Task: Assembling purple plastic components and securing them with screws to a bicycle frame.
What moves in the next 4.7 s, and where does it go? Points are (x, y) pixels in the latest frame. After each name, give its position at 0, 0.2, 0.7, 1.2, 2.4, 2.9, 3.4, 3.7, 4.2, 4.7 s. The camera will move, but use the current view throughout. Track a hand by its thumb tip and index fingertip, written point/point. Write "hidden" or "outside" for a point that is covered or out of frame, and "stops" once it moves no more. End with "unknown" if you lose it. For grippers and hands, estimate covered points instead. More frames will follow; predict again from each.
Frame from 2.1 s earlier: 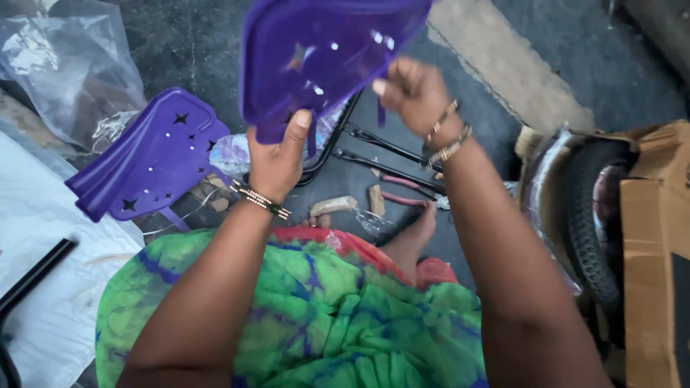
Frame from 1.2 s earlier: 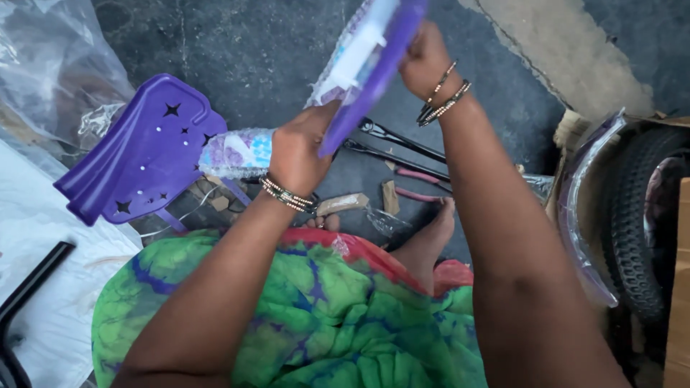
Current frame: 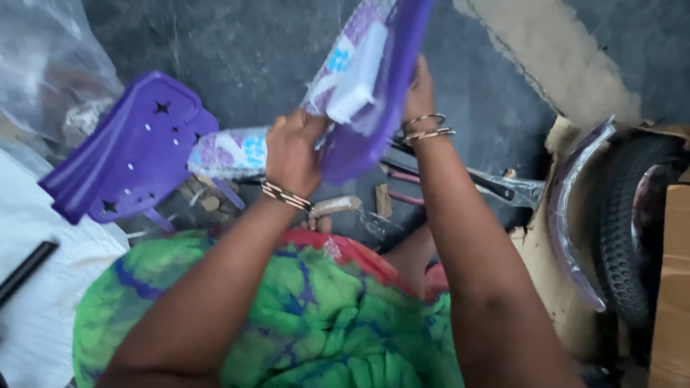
purple plastic seat panel with white bracket: (379, 86) (352, 77) (436, 79) (409, 69) hidden hidden hidden hidden hidden hidden
small clear plastic bag: hidden hidden hidden hidden (430, 343) (463, 322) (439, 322) (442, 324) (438, 327) (438, 298)
small silver screws: hidden hidden hidden hidden hidden hidden (426, 332) (432, 334) (428, 335) (434, 311)
left hand: (325, 140)/(329, 125) (340, 144)/(323, 121) (355, 134)/(354, 96) (134, 219)/(138, 197) (424, 337)/(427, 330) outside/(460, 375) (418, 315)/(414, 313) (430, 332)/(426, 308) (423, 323)/(411, 317) (415, 297)/(417, 298)
right hand: (392, 65)/(389, 57) (373, 84)/(374, 66) (448, 58)/(428, 67) (503, 241)/(493, 222) (466, 355)/(433, 316) (450, 326)/(455, 308) (449, 338)/(454, 320) (445, 330)/(450, 312) (441, 333)/(445, 309) (465, 323)/(459, 302)

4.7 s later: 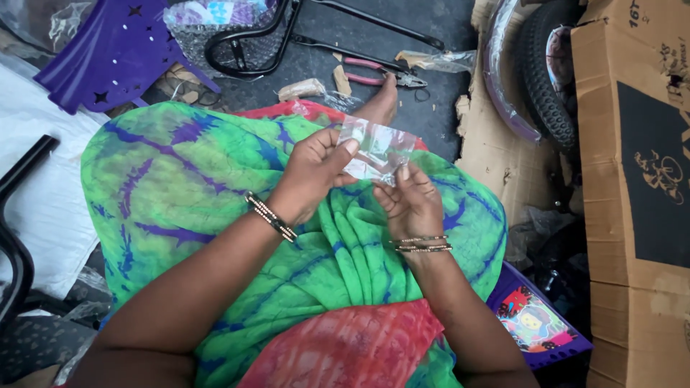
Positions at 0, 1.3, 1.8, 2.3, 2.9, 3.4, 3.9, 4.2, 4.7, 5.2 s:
small clear plastic bag: (375, 151) (358, 151) (355, 143) (359, 143) (365, 144) (363, 142) (378, 137) (416, 131) (607, 223) hidden
small silver screws: (373, 164) (366, 168) (364, 162) (369, 162) (363, 165) (363, 165) (341, 165) (342, 164) (343, 166) (356, 170)
left hand: (353, 145)/(356, 150) (350, 149)/(362, 150) (343, 142)/(361, 147) (348, 145)/(364, 146) (345, 141)/(364, 144) (356, 154)/(366, 150) (341, 137)/(363, 144) (331, 131)/(369, 142) (336, 144)/(369, 143) (335, 134)/(384, 147)
right hand: (401, 172)/(395, 160) (388, 160)/(390, 156) (379, 157)/(388, 158) (381, 158)/(385, 151) (382, 151)/(395, 160) (375, 162)/(376, 147) (384, 151)/(384, 142) (425, 143)/(422, 141) (608, 244)/(608, 240) (687, 320)/(648, 288)

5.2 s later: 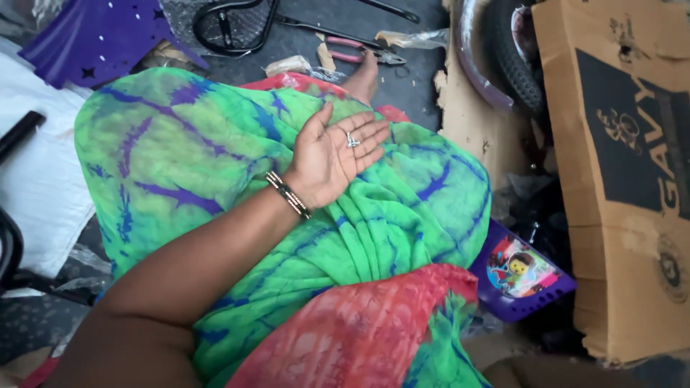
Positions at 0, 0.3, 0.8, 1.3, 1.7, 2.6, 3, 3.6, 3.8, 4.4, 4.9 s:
small silver screws: (351, 140) (378, 146) (392, 145) (398, 146) (407, 129) hidden hidden hidden hidden hidden hidden
left hand: (329, 104)/(377, 116) (351, 107)/(399, 114) (385, 119)/(412, 99) (380, 130)/(391, 115) (316, 74)/(324, 47) (241, 56)/outside (199, 44)/(206, 5) (237, 67)/outside (243, 55)/outside (302, 86)/(299, 70) outside
right hand: (677, 258)/(639, 233) (434, 145)/(402, 131) (425, 126)/(392, 107) (456, 123)/(400, 96) (432, 102)/(405, 96) (402, 136)/(396, 136) (411, 134)/(405, 133) (418, 134)/(415, 131) (423, 130)/(422, 127) (368, 107)/(369, 93) (349, 113)/(342, 104)

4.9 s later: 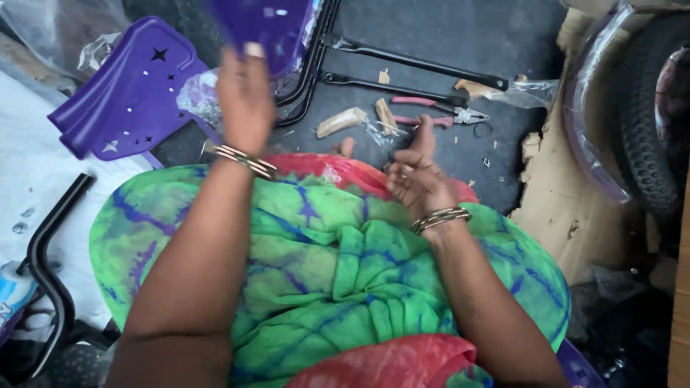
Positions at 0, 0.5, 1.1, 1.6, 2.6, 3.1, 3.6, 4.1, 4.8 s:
purple plastic seat panel with white bracket: (262, 24) (224, 22) (232, 27) (228, 20) (263, 33) (241, 23) (235, 26) (266, 32) (255, 33)
left hand: (262, 49)/(252, 32) (208, 44)/(211, 35) (214, 41)/(218, 34) (237, 36)/(243, 30) (274, 67)/(284, 67) (253, 55)/(268, 51) (255, 53)/(270, 52) (280, 70)/(286, 67) (270, 68)/(274, 58)
right hand: (408, 168)/(401, 157) (401, 170)/(394, 160) (398, 175)/(388, 157) (326, 110)/(320, 99) (335, 87)/(335, 66) (344, 90)/(344, 84) (336, 88)/(330, 73) (327, 69)/(332, 48) (310, 68)/(316, 49)

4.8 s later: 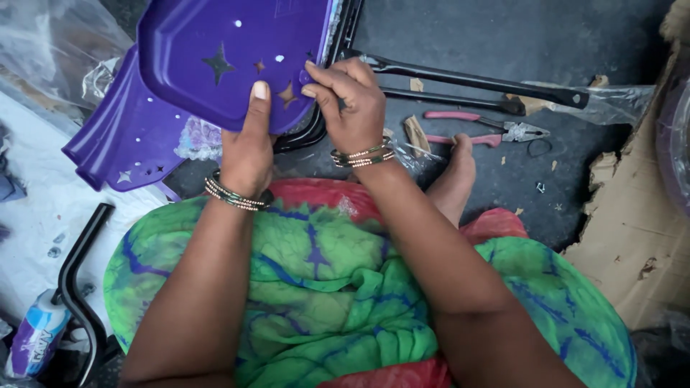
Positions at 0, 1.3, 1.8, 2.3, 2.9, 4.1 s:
purple plastic seat panel with white bracket: (235, 54) (246, 57) (227, 57) (215, 58) (159, 26) (104, 47)
small silver screws: hidden hidden (376, 126) (373, 133) (265, 202) (193, 214)
left hand: (260, 87)/(266, 71) (292, 86)/(268, 66) (283, 74)/(272, 63) (289, 77)/(289, 79) (281, 78)/(253, 45) (248, 80)/(218, 52)
right hand: (306, 85)/(311, 62) (342, 87)/(344, 67) (399, 105)/(369, 96) (376, 138)/(372, 103) (275, 204)/(275, 163) (217, 211)/(209, 195)

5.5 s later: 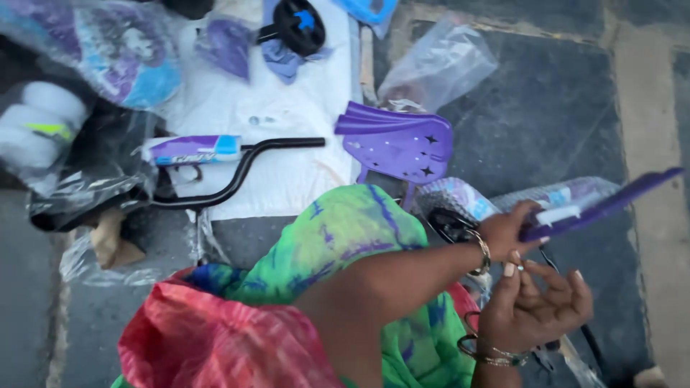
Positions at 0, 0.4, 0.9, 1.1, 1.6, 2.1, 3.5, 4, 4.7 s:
purple plastic seat panel with white bracket: (598, 210) (590, 217) (620, 232) stops
small silver screws: (520, 268) (500, 260) (476, 224) (437, 208) (428, 211) (427, 207) (416, 210) stops
left hand: (543, 241)/(536, 203) (538, 257)/(538, 208) (442, 124)/(447, 91) (323, 23)/(318, 18) (278, 15)/(281, 3) outside outside (287, 5)/outside outside
right hand: (512, 269)/(569, 277) (495, 262)/(549, 263) (472, 229)/(527, 216) (436, 213)/(482, 188) (426, 217)/(458, 192) (424, 214)/(457, 189) (411, 217)/(442, 197) (410, 213)/(440, 193) (409, 212)/(439, 191)

